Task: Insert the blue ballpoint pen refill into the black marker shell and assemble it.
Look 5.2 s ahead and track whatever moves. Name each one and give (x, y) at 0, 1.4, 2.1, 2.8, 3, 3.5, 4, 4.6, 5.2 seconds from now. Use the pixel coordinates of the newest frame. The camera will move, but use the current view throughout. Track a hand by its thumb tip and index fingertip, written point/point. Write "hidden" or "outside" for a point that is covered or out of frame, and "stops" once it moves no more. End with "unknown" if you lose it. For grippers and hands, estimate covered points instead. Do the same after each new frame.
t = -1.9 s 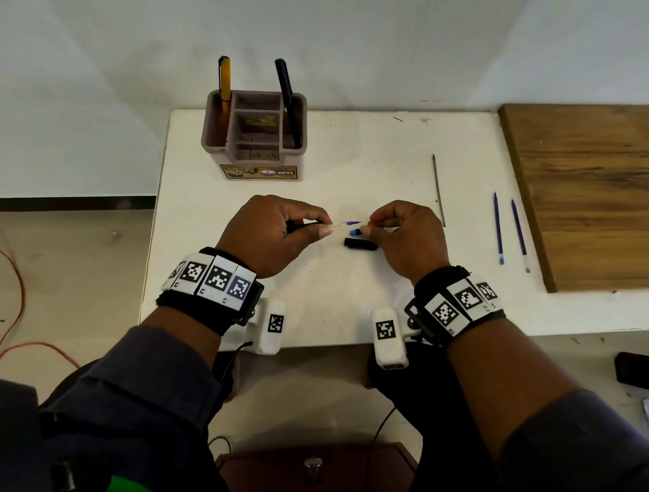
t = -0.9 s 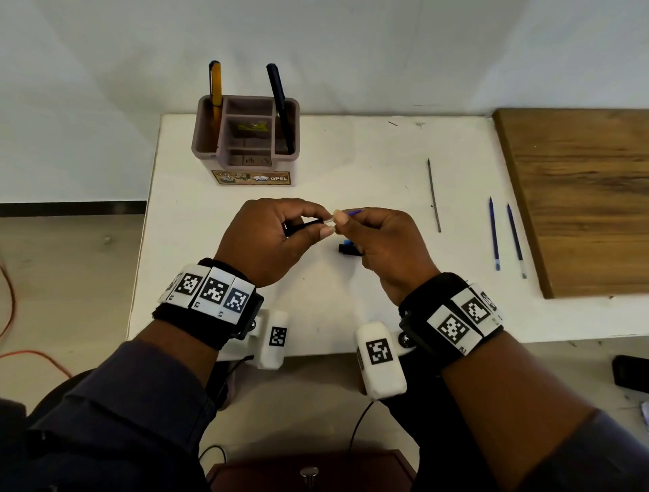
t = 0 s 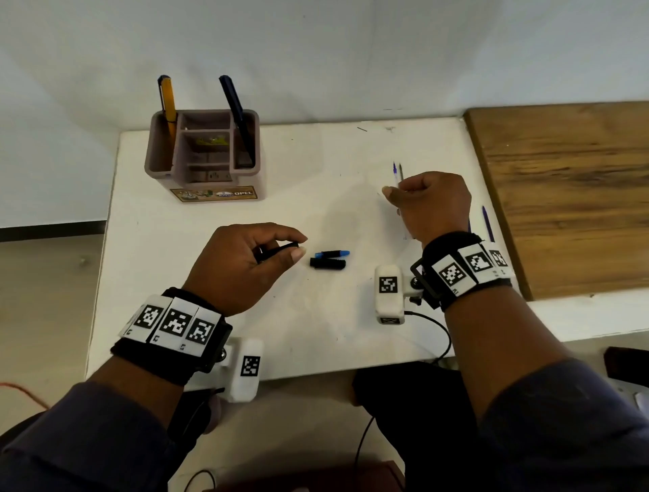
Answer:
dark pen barrel: (276, 250) (315, 275) (296, 259) (251, 239) (253, 236) (257, 241) stops
clear refill with blue tip: (399, 193) (381, 200) stops
blue ballpoint refill: (470, 237) (470, 237) (421, 198) (347, 197) (335, 204) (316, 225) (304, 227) (303, 226) (309, 228)
left hand: (299, 248)/(303, 240) (339, 279)/(343, 272) (322, 260)/(323, 253) (276, 239)/(275, 227) (278, 235)/(276, 224) (286, 239)/(285, 227) (283, 236)/(284, 228) (282, 233)/(288, 226) (287, 235)/(291, 225)
right hand: (383, 182)/(396, 188) (471, 242)/(492, 249) (420, 207)/(414, 212) (341, 202)/(348, 198) (332, 205)/(338, 203) (292, 231)/(301, 229) (325, 208)/(327, 229) (351, 204)/(342, 222) (332, 244)/(342, 248)

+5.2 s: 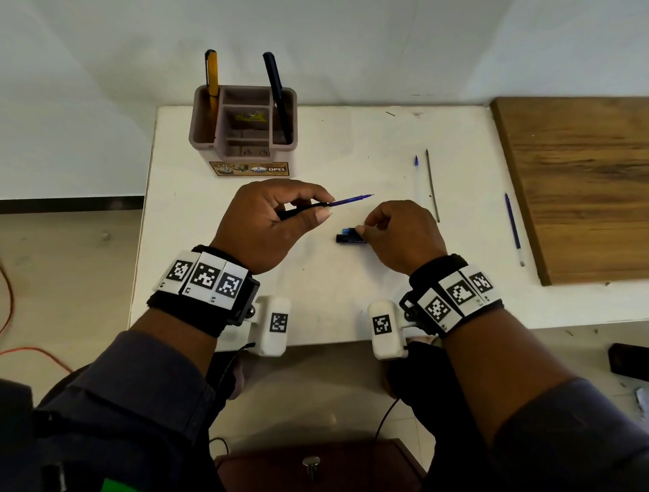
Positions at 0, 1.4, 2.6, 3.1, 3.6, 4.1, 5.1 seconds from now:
dark pen barrel: (298, 210) (296, 212) (304, 219) stops
black and blue pen grip section: (354, 231) (377, 196) (342, 214) (344, 216) (344, 216) (344, 217) (341, 224)
left hand: (326, 207)/(331, 198) (323, 210)/(328, 201) (332, 218)/(331, 208) (331, 220)/(330, 210) (328, 220)/(330, 208) (329, 221)/(329, 208) (328, 227)/(328, 214)
right hand: (359, 223)/(368, 227) (380, 186)/(380, 193) (345, 209)/(349, 212) (353, 212)/(359, 222) (353, 197)/(358, 227) (352, 204)/(359, 225) (349, 216)/(355, 233)

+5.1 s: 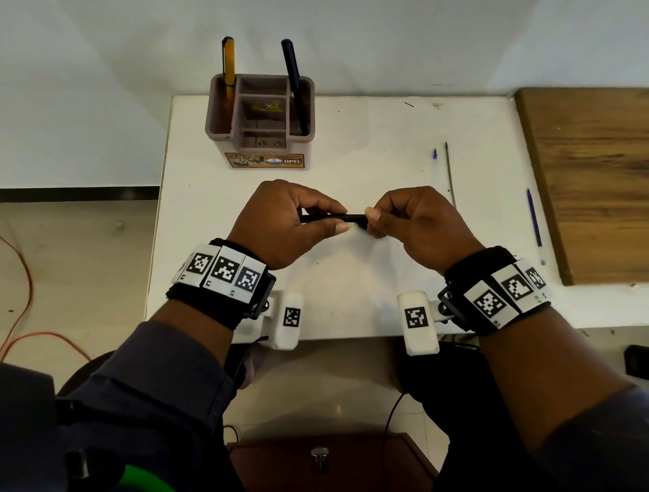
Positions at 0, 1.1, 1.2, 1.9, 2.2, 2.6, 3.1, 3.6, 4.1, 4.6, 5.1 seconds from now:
dark pen barrel: (319, 217) (320, 214) (320, 213) (318, 214) (317, 211) (318, 208) (319, 213) (315, 210) (315, 190) (261, 65) (232, 86)
black pen cap: (364, 226) (364, 226) (364, 226) (378, 210) (387, 199) (375, 204) (356, 210) (345, 209) (364, 171) (313, 29) (240, 44)
left hand: (345, 221)/(345, 208) (345, 222)/(344, 205) (344, 219)/(342, 204) (342, 218)/(340, 207) (340, 214)/(336, 205) (339, 213)/(335, 203) (347, 218)/(340, 204) (339, 211)/(331, 204) (331, 198)/(325, 175) (238, 134)/(229, 116) (226, 126)/(219, 114)
right hand: (367, 210)/(372, 228) (368, 202)/(371, 224) (372, 195)/(370, 218) (378, 219)/(386, 216) (402, 194)/(394, 193) (390, 200)/(384, 200) (369, 204)/(365, 205) (355, 205)/(354, 203) (365, 171)/(372, 155) (308, 25)/(323, 10) (227, 41)/(230, 20)

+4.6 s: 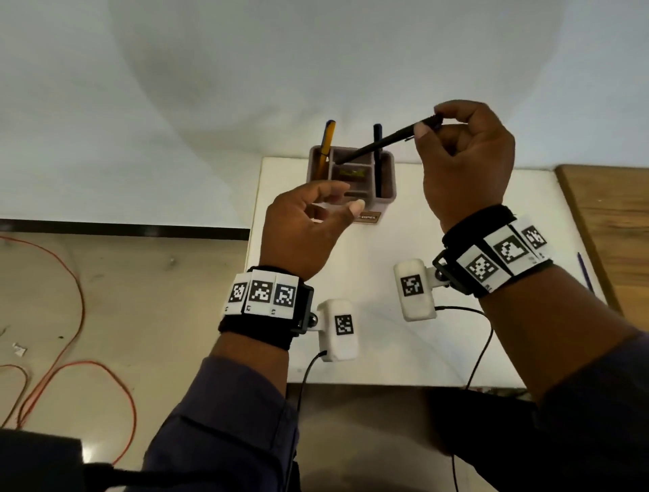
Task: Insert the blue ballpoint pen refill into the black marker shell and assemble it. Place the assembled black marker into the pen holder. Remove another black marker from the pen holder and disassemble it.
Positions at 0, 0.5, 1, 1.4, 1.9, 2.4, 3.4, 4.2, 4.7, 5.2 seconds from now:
dark pen barrel: (373, 147) (329, 156) (321, 160) stops
black pen cap: (424, 126) (344, 127) (322, 136) (317, 141) stops
black pen barrel: (378, 165) (378, 165) (378, 165) (378, 165) (378, 166) (449, 242) (399, 265) (384, 262) (390, 266) (384, 259)
black pen cap: (377, 133) (377, 133) (377, 133) (377, 133) (379, 133) (503, 213) (452, 261) (443, 273) (458, 270) (458, 270)
left hand: (358, 199)/(347, 184) (344, 191)/(335, 182) (346, 190)/(336, 184) (358, 197)/(348, 190) (369, 203)/(358, 196) (441, 246)/(420, 218) (427, 263)/(425, 262) (409, 265)/(407, 262) (419, 268)/(416, 260) (418, 255)/(395, 273)
right hand: (425, 125)/(435, 115) (340, 126)/(341, 111) (323, 137)/(332, 119) (370, 136)/(390, 121) (373, 130)/(384, 135) (485, 208)/(490, 229) (436, 258)/(431, 262) (426, 278)/(426, 268) (433, 251)/(433, 282) (428, 258)/(432, 267)

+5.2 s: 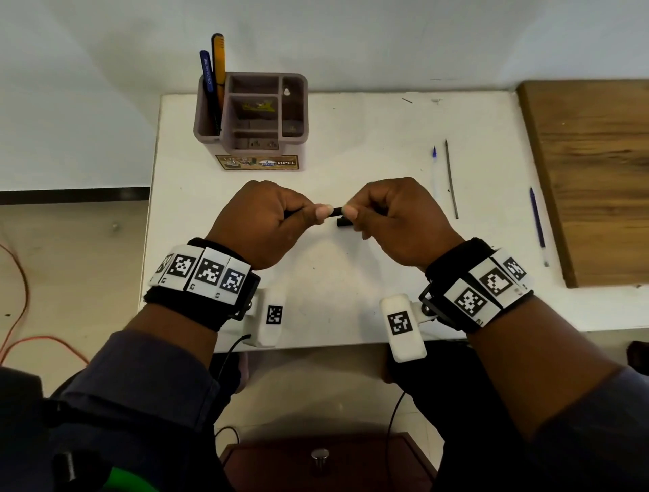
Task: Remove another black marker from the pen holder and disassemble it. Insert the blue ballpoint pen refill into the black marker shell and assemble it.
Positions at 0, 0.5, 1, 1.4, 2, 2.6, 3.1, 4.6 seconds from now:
black pen barrel: (298, 212) (305, 218) (306, 218) (307, 219) (307, 218) (299, 212) (300, 205) (359, 219)
black and blue pen grip section: (339, 211) (341, 218) (345, 216) (344, 218) (353, 213) (384, 189) (400, 235) hidden
patchy blue ink refill: hidden hidden hidden hidden (334, 215) (341, 206) (336, 193) (461, 178)
left hand: (326, 205)/(310, 228) (334, 220)/(329, 216) (334, 220)/(331, 214) (336, 221)/(333, 215) (334, 217)/(339, 203) (327, 208)/(328, 206) (323, 200)/(323, 179) (374, 219)/(367, 209)
right hand: (345, 207)/(349, 218) (346, 207)/(351, 217) (350, 216)/(354, 206) (351, 208)/(354, 214) (361, 219)/(362, 203) (394, 188)/(394, 171) (364, 204)/(369, 208) (454, 169)/(457, 193)

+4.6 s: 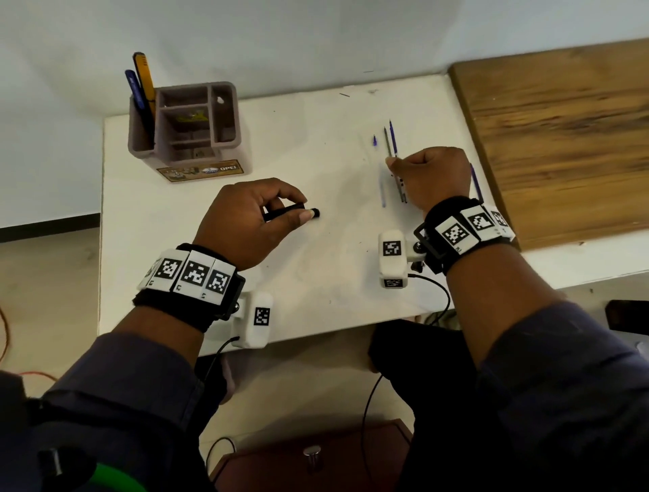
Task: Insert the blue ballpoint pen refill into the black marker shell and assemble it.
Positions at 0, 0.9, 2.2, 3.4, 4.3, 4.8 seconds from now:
blue ballpoint refill: (478, 187) (478, 187) (478, 187) (478, 187) (466, 185) (428, 167)
black pen barrel: (283, 211) (292, 209) (351, 225) (248, 224) (304, 222) (283, 218)
patchy blue ink refill: (398, 161) (389, 169) stops
left hand: (310, 210)/(303, 202) (318, 208)/(311, 201) (372, 228)/(367, 220) (268, 222)/(262, 222) (323, 222)/(318, 218) (306, 217)/(300, 215)
right hand: (390, 154)/(397, 177) (390, 160)/(399, 183) (483, 209)/(491, 211) (301, 234)/(316, 209) (473, 194)/(482, 198) (429, 168)/(424, 171)

